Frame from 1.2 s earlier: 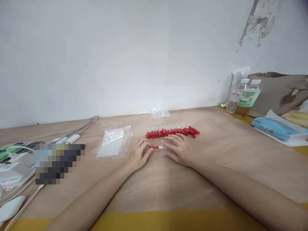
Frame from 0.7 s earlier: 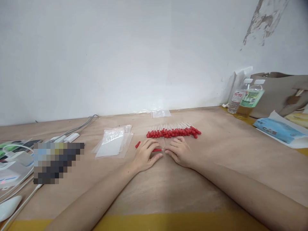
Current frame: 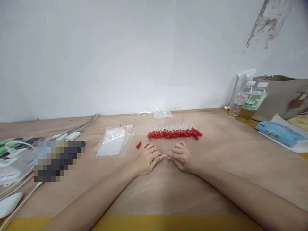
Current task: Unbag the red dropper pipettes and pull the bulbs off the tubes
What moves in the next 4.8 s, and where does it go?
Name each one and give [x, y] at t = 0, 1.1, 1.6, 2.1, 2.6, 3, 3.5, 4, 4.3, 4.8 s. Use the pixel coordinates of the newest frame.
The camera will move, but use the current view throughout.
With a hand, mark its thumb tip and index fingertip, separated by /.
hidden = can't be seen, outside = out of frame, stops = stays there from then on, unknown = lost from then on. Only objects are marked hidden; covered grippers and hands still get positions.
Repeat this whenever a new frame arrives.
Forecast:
red rubber dropper bulb: [160, 156] [133, 139] [135, 142] [137, 144] stops
red rubber dropper bulb: hidden hidden hidden hidden [154, 148] [158, 152] [160, 155] [160, 159] [147, 151] [131, 140]
clear glass dropper tube: [166, 157] [171, 145] stops
clear glass dropper tube: hidden hidden hidden hidden [164, 146] [166, 151] [164, 155] [165, 159] [177, 148] [175, 143]
left hand: [162, 157]/[160, 160] [138, 139]/[137, 137] [144, 138]/[144, 137] [165, 127]/[161, 131] [153, 150]/[151, 150] [156, 154]/[155, 152] [162, 156]/[160, 157] [161, 160]/[159, 161] [141, 144]/[140, 150] [136, 137]/[135, 135]
right hand: [170, 157]/[168, 157] [174, 144]/[172, 145] [166, 148]/[168, 147] [171, 147]/[172, 146] [170, 151]/[169, 136] [168, 155]/[165, 151] [166, 156]/[167, 158] [170, 160]/[169, 161] [177, 149]/[174, 148] [179, 145]/[176, 145]

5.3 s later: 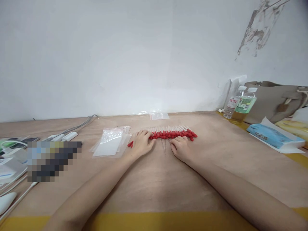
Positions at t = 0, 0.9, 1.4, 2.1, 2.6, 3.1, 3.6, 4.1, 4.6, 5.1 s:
red rubber dropper bulb: hidden [150, 138] [155, 153] [157, 158] [156, 159] [126, 137] [127, 140] [127, 144] stops
red rubber dropper bulb: hidden hidden hidden hidden hidden hidden hidden hidden [161, 133] [156, 151]
clear glass dropper tube: hidden hidden [161, 152] [162, 159] [161, 160] [172, 143] [168, 145] hidden hidden hidden
left hand: [155, 139]/[153, 137] [154, 139]/[153, 142] [152, 155]/[153, 152] [159, 160]/[156, 163] [157, 161]/[154, 165] [130, 135]/[130, 133] [147, 140]/[145, 139] [167, 138]/[166, 135] [160, 131]/[162, 130] [150, 155]/[154, 155]
right hand: [173, 144]/[171, 146] [170, 145]/[170, 137] [164, 154]/[161, 151] [165, 160]/[164, 160] [170, 160]/[165, 160] [177, 144]/[174, 143] [171, 148]/[169, 144] [171, 147]/[169, 144] [171, 147]/[169, 142] [168, 154]/[164, 145]

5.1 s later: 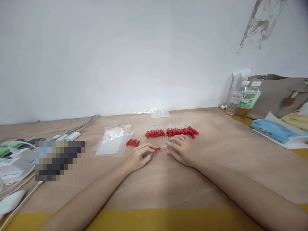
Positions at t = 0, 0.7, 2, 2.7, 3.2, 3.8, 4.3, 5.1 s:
red rubber dropper bulb: [157, 149] [160, 151] [156, 155] [124, 138] [124, 140] [125, 144] stops
red rubber dropper bulb: hidden hidden hidden hidden [147, 135] [143, 131] [157, 149] [159, 153]
clear glass dropper tube: [164, 147] [165, 150] [166, 153] [174, 143] [171, 143] hidden hidden hidden
clear glass dropper tube: hidden hidden hidden hidden hidden [149, 125] [166, 149] [163, 153]
left hand: [151, 153]/[155, 153] [162, 152]/[163, 150] [154, 153]/[152, 159] [128, 137]/[128, 134] [133, 135]/[133, 134] [143, 134]/[142, 134] [153, 151]/[154, 151] [160, 154]/[160, 155]
right hand: [169, 151]/[165, 143] [168, 152]/[166, 150] [176, 153]/[169, 150] [178, 142]/[177, 144] [171, 146]/[171, 142] [177, 142]/[176, 141] [169, 153]/[166, 145] [164, 154]/[165, 155]

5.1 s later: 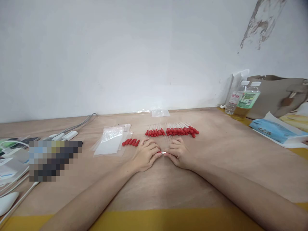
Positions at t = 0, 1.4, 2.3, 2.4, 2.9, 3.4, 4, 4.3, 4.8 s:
red rubber dropper bulb: [160, 152] [123, 133] [126, 137] stops
red rubber dropper bulb: hidden hidden hidden [147, 133] [147, 131] [150, 142] [155, 151] [159, 152] [160, 156]
clear glass dropper tube: [164, 153] [172, 137] hidden hidden hidden hidden hidden hidden hidden
clear glass dropper tube: hidden hidden hidden hidden hidden [160, 137] [163, 150] [164, 152] [164, 156]
left hand: [161, 153]/[161, 154] [124, 135]/[126, 131] [127, 139]/[126, 134] [128, 137]/[127, 134] [152, 134]/[150, 133] [147, 145]/[148, 143] [157, 155]/[159, 148] [160, 154]/[160, 152] [161, 156]/[157, 159]
right hand: [165, 154]/[165, 155] [176, 138]/[173, 137] [159, 146]/[163, 142] [163, 144]/[166, 141] [175, 143]/[175, 145] [173, 145]/[173, 133] [166, 151]/[166, 152] [163, 154]/[162, 153] [165, 156]/[163, 155]

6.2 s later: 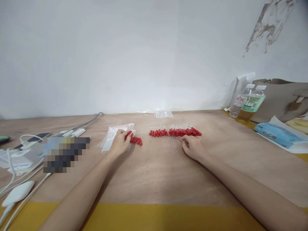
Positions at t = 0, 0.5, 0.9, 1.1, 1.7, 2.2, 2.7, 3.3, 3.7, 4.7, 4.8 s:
red rubber dropper bulb: hidden hidden hidden [151, 134] [151, 127] [160, 149] [160, 151] [162, 152] [152, 146] [130, 134] [131, 134]
clear glass dropper tube: hidden hidden hidden hidden [157, 126] [168, 148] [167, 151] [165, 153] [174, 148] [164, 140] hidden
left hand: [130, 135]/[133, 134] [133, 136]/[130, 136] [131, 134]/[129, 134] [139, 133]/[137, 134] [154, 130]/[152, 131] [155, 150]/[157, 149] [154, 153]/[160, 149] [164, 153]/[163, 154] [156, 152]/[155, 155] [134, 135]/[133, 133] [134, 134]/[133, 134]
right hand: [185, 143]/[182, 142] [183, 140]/[181, 141] [177, 143]/[179, 146] [180, 140]/[179, 142] [181, 140]/[180, 141] [171, 151]/[168, 143] [169, 152]/[169, 152] [167, 153]/[165, 152] [176, 151]/[173, 152] [163, 143]/[164, 146] [161, 145]/[165, 147]

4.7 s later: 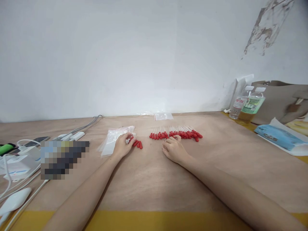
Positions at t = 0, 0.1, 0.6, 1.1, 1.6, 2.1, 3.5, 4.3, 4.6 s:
red rubber dropper bulb: hidden hidden hidden hidden [153, 151] [160, 153] [127, 136] [129, 138] [129, 138]
clear glass dropper tube: hidden hidden hidden hidden [163, 149] [165, 153] [169, 141] hidden hidden
left hand: [134, 138]/[133, 136] [134, 138]/[133, 137] [140, 137]/[139, 136] [151, 134]/[149, 134] [154, 152]/[153, 149] [160, 155]/[161, 153] [129, 136]/[128, 134] [154, 132]/[151, 134] [152, 133]/[149, 134]
right hand: [164, 146]/[165, 149] [162, 148]/[166, 150] [166, 143]/[170, 146] [180, 148]/[181, 152] [173, 154]/[171, 143] [167, 155]/[163, 152] [171, 143]/[167, 142] [160, 146]/[165, 144] [173, 142]/[174, 141]

